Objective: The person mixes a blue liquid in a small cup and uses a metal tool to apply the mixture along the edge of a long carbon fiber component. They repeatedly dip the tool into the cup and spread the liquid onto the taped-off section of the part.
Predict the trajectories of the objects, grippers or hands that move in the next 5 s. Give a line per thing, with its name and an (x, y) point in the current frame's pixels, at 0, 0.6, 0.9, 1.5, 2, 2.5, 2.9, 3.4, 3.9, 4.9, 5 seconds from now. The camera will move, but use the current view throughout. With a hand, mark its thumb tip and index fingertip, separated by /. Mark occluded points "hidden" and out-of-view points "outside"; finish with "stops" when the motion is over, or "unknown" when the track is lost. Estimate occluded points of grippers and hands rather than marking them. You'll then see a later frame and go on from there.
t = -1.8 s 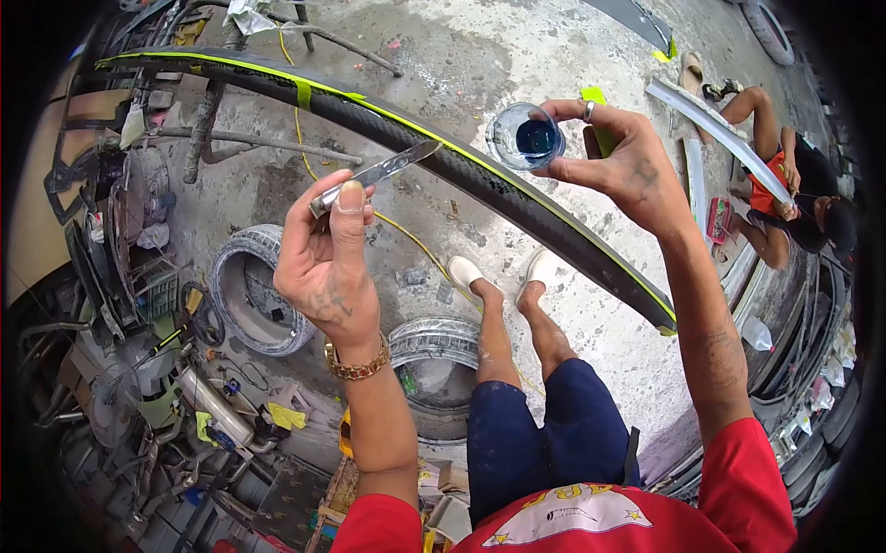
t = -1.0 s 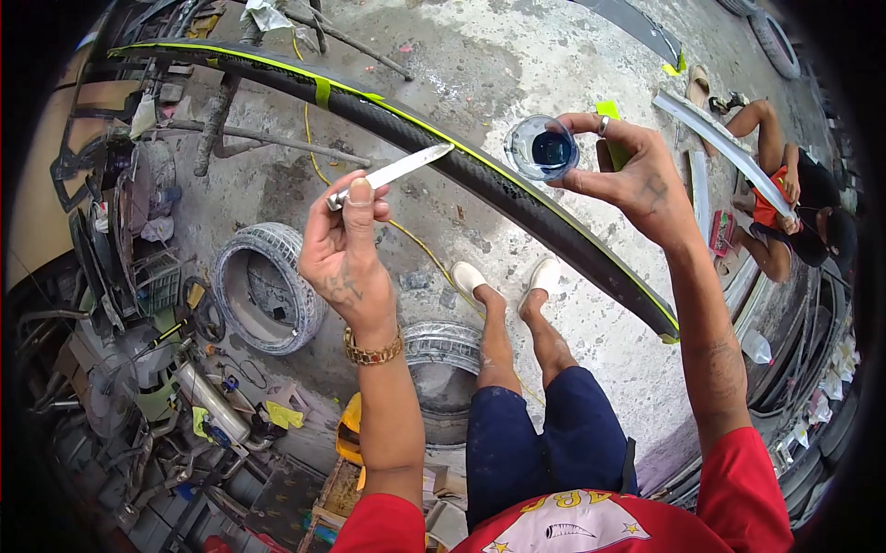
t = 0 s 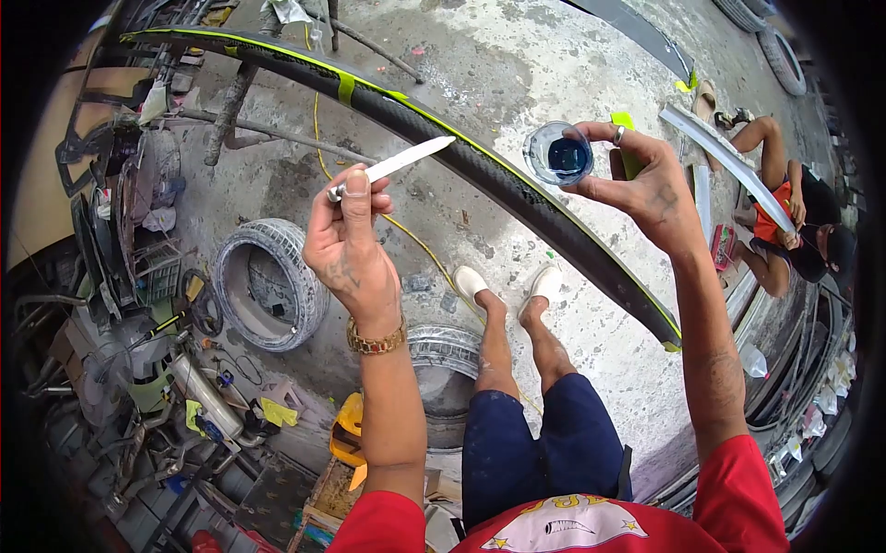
metal knife: (392, 165) (394, 173) (414, 194) (665, 308) (586, 291) (567, 231) (583, 222) (610, 234) (626, 215) (648, 181) (646, 179)
small clear plastic cup with blue base: (559, 153) (588, 145) (620, 149) (676, 259) (657, 251) (711, 245) (718, 303) (709, 318) (700, 333) stops
roll of neon yellow-green tape: (627, 147) (648, 140) (673, 152) (725, 242) (708, 237) (746, 248) (735, 309) (726, 322) (717, 335) stops
left hand: (355, 181)/(360, 166) (354, 186)/(359, 172) (378, 212)/(381, 192) (652, 331)/(635, 301) (558, 312)/(549, 288) (561, 233)/(538, 218) (582, 221)/(562, 208) (617, 228)/(584, 220) (646, 217)/(613, 216) (664, 199)/(633, 194) (661, 198)/(630, 193)
right hand: (576, 186)/(575, 139) (595, 176)/(593, 132) (623, 178)/(621, 133) (685, 284)/(688, 242) (669, 281)/(668, 233) (711, 271)/(714, 231) (710, 323)/(715, 292) unknown

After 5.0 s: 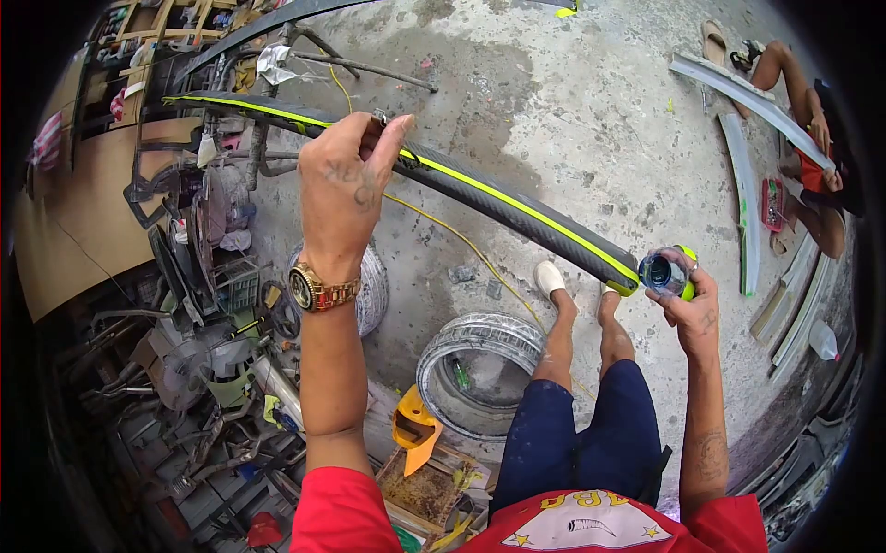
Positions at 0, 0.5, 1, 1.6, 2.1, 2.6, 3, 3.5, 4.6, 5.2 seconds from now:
metal knife: (382, 120) (371, 128) (368, 137) (372, 162) (373, 185) (372, 188) (362, 185) (358, 187) (397, 206) (399, 207)
small clear plastic cup with blue base: (662, 274) (663, 273) (663, 274) (662, 274) (691, 250) (672, 217) (619, 168) (468, 149) (499, 166) (511, 162)
roll of neon yellow-green tape: (687, 272) (687, 273) (687, 275) (687, 274) (716, 252) (699, 213) (647, 153) (513, 111) (546, 130) (560, 129)
left hand: (406, 125)/(383, 135) (396, 128)/(376, 144) (395, 135)/(371, 152) (359, 153)/(356, 162) (339, 195)/(353, 191) (343, 201)/(352, 191) (333, 200)/(343, 188) (324, 208)/(335, 191) (377, 219)/(375, 207) (388, 221)/(378, 211)
right hand: (653, 298)/(660, 255) (653, 295)/(659, 257) (652, 299)/(661, 257) (652, 295)/(660, 255) (681, 277)/(690, 235) (661, 244)/(670, 199) (608, 192)/(613, 150) (486, 164)/(472, 130) (519, 182)/(507, 148) (533, 182)/(518, 142)

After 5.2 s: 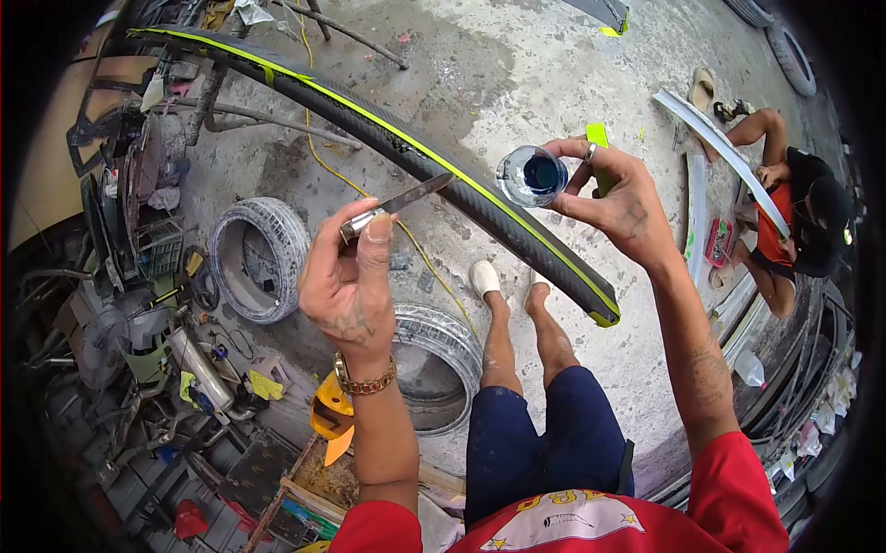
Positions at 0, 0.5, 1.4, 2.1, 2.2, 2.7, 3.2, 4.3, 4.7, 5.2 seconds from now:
metal knife: (397, 203) (392, 199) (431, 189) (382, 194) (382, 193) (374, 190) (378, 190) (371, 184) (368, 185) (345, 177)
small clear plastic cup with blue base: (533, 176) (526, 166) (486, 174) (505, 175) (508, 176) (519, 176) (522, 176) (516, 170) (513, 163) (505, 160)
roll of neon yellow-green tape: (599, 156) (595, 145) (560, 119) (574, 150) (579, 152) (587, 155) (590, 155) (584, 148) (581, 143) (574, 137)
left hand: (381, 220)/(367, 202) (364, 211)/(364, 196) (390, 195)/(402, 181) (357, 205)/(357, 192) (360, 205)/(355, 190) (350, 205)/(347, 189) (353, 200)/(354, 187) (337, 197)/(344, 185) (334, 198)/(345, 185) (313, 198)/(323, 182)
right hand: (554, 203)/(545, 155) (544, 192)/(538, 147) (516, 193)/(499, 146) (525, 204)/(519, 157) (527, 205)/(523, 157) (536, 204)/(532, 159) (538, 200)/(536, 155) (531, 198)/(532, 152) (529, 192)/(526, 147) (524, 186)/(520, 143)

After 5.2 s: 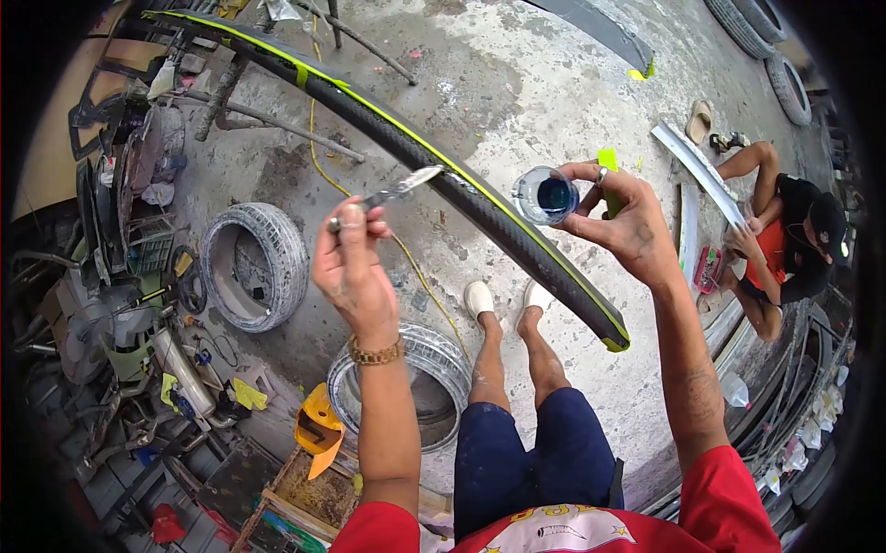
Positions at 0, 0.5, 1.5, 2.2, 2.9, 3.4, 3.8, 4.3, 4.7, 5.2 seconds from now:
metal knife: (386, 195) (495, 238) (469, 247) (461, 240) (448, 232) (431, 225) (429, 225) (480, 264) (527, 261) (499, 273)
small clear plastic cup with blue base: (545, 195) (540, 232) (575, 230) (575, 228) (577, 226) (576, 224) (572, 219) (572, 221) (573, 242) (582, 242)
roll of neon yellow-green tape: (611, 180) (614, 191) (632, 217) (633, 215) (635, 214) (632, 210) (629, 205) (630, 204) (640, 204) (641, 222)
left hand: (353, 214)/(361, 198) (476, 240)/(474, 230) (452, 258)/(438, 238) (442, 254)/(426, 233) (420, 246)/(419, 230) (395, 240)/(397, 224) (394, 244)/(397, 227) (446, 277)/(446, 260) (505, 277)/(493, 256) (465, 285)/(467, 266)
right hand: (562, 222)/(560, 180) (562, 251)/(554, 204) (588, 256)/(586, 210) (591, 255)/(587, 213) (591, 255)/(588, 213) (589, 252)/(586, 210) (587, 246)/(584, 204) (588, 249)/(582, 207) (592, 258)/(587, 215) (599, 265)/(594, 224)

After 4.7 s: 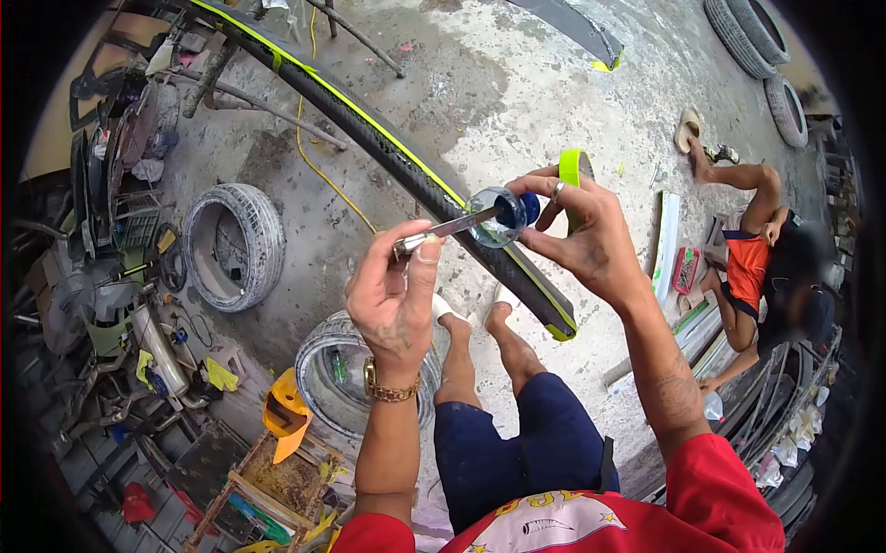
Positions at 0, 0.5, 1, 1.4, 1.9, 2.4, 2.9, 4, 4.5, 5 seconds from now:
metal knife: (447, 229) (424, 242) (431, 251) (427, 247) (432, 247) (422, 240) (412, 238) (455, 237) (433, 239) (447, 268)
small clear plastic cup with blue base: (501, 216) (518, 220) (533, 226) (534, 226) (533, 221) (533, 216) (529, 216) (507, 224) (531, 231) (550, 253)
roll of neon yellow-green tape: (574, 180) (582, 202) (593, 215) (594, 216) (593, 211) (592, 205) (588, 203) (575, 191) (596, 222) (606, 257)
left hand: (422, 243)/(415, 224) (387, 250)/(395, 235) (411, 262)/(400, 243) (408, 261)/(397, 243) (413, 258)/(402, 240) (397, 254)/(394, 238) (377, 251)/(378, 231) (437, 253)/(426, 232) (395, 244)/(402, 229) (430, 274)/(420, 251)
right hand: (523, 234)/(515, 189) (535, 244)/(532, 202) (547, 252)/(546, 210) (544, 251)/(547, 209) (543, 246)/(546, 205) (544, 244)/(544, 202) (540, 242)/(541, 201) (527, 240)/(520, 199) (547, 259)/(547, 216) (559, 280)/(562, 253)

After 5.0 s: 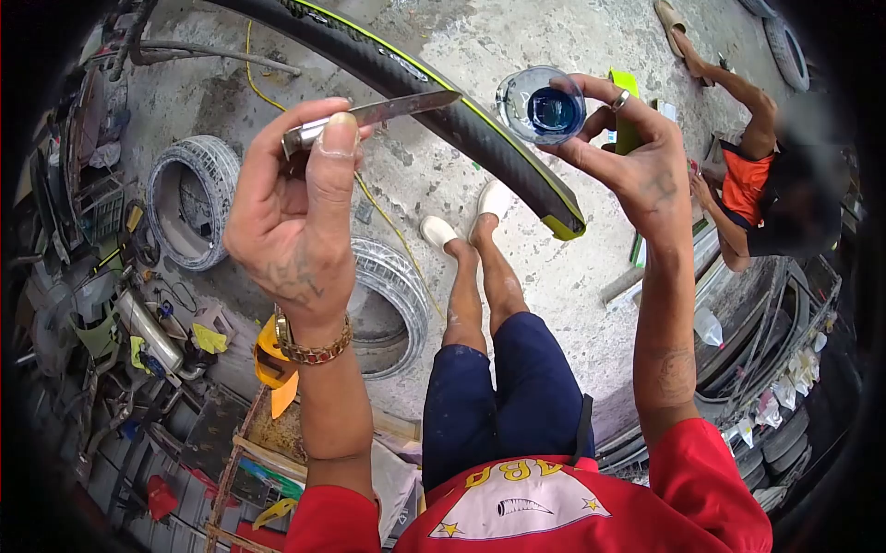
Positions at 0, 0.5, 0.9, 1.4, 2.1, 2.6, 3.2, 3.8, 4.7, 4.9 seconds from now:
metal knife: (371, 115) (378, 121) (354, 110) (351, 110) (359, 116) (329, 107) (327, 106) (314, 89) (469, 142) (453, 158)
small clear plastic cup with blue base: (541, 106) (551, 112) (551, 110) (551, 114) (552, 117) (546, 108) (536, 93) (522, 75) (572, 150) (585, 156)
roll of neon yellow-green tape: (626, 111) (629, 123) (629, 121) (627, 124) (628, 126) (622, 113) (616, 94) (611, 73) (667, 147) (666, 166)
left hand: (339, 124)/(326, 98) (350, 134)/(330, 104) (328, 122)/(309, 93) (328, 122)/(308, 93) (326, 130)/(320, 106) (279, 124)/(291, 103) (272, 123)/(287, 104) (273, 107)/(287, 90) (397, 144)/(414, 121) (388, 173)/(399, 141)
right hand: (559, 143)/(559, 107) (562, 151)/(565, 114) (561, 148)/(567, 123) (560, 154)/(564, 94) (561, 154)/(565, 103) (547, 146)/(559, 87) (536, 127)/(549, 74) (529, 109)/(536, 56) (592, 186)/(596, 130) (599, 200)/(600, 141)

